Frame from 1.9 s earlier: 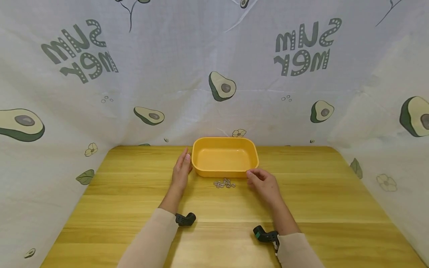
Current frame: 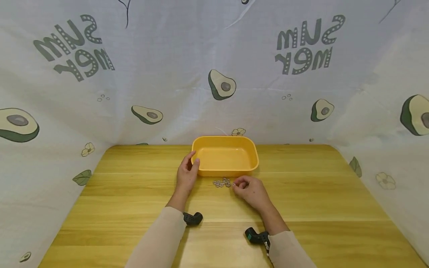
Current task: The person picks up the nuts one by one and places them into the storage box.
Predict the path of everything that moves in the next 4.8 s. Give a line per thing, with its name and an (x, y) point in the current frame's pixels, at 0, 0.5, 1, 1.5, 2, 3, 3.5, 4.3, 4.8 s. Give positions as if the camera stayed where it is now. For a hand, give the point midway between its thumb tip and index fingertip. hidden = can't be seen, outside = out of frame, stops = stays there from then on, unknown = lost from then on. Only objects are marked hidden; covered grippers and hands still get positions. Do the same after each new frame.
small silver nut: (233, 185) (232, 179) (230, 165) (226, 153) (221, 150) (221, 156) stops
right hand: (241, 188) (239, 182) (239, 167) (235, 155) (229, 151) (229, 151) (228, 145) (235, 172) (236, 185)

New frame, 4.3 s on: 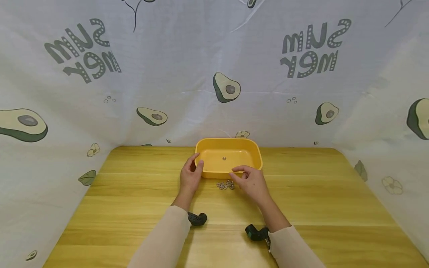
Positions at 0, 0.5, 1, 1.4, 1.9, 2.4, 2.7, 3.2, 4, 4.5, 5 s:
large silver nut: (231, 187) (231, 187) (231, 187) (231, 187) (231, 187) (231, 187) (231, 187) (229, 185) (233, 159) (229, 147) (229, 149)
right hand: (239, 174) (239, 188) (239, 190) (239, 191) (239, 192) (239, 192) (239, 192) (237, 189) (241, 161) (237, 149) (238, 150)

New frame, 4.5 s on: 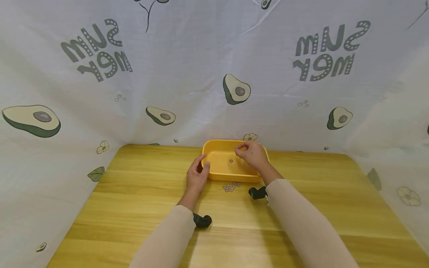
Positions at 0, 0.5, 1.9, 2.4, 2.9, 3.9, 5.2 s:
large silver nut: (237, 150) (236, 152) (236, 161) stops
right hand: (245, 151) (245, 152) (244, 146) (250, 162) (251, 181) (247, 194) (246, 188)

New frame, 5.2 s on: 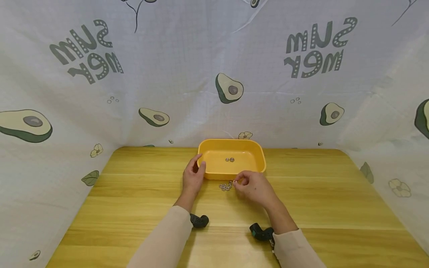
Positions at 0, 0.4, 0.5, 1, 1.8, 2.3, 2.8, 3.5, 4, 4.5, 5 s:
small silver nut: (235, 182) (233, 175) (231, 168) (224, 155) (222, 156) stops
right hand: (242, 186) (240, 178) (238, 171) (232, 156) (230, 157) (230, 155) (231, 150) (231, 152) (234, 170) (235, 183) (234, 188)

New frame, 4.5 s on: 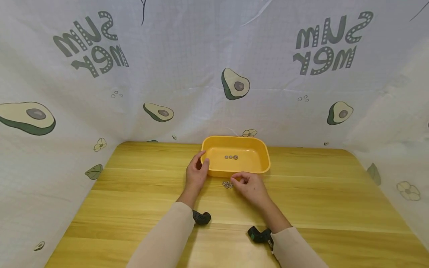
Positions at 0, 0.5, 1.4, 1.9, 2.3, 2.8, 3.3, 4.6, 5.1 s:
small silver nut: (231, 185) (231, 185) (230, 187) (230, 188) (229, 188) (229, 187) (231, 176) (229, 157) (230, 161)
right hand: (238, 182) (238, 187) (237, 191) (237, 192) (237, 192) (237, 191) (239, 179) (237, 160) (238, 154)

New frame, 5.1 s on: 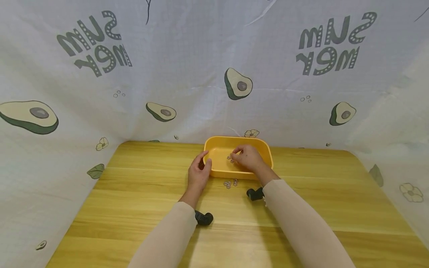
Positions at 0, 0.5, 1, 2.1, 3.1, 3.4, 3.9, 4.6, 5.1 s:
right hand: (240, 155) (243, 151) (243, 180) (243, 189) (242, 188) (242, 189) (242, 190) (243, 191) (244, 184)

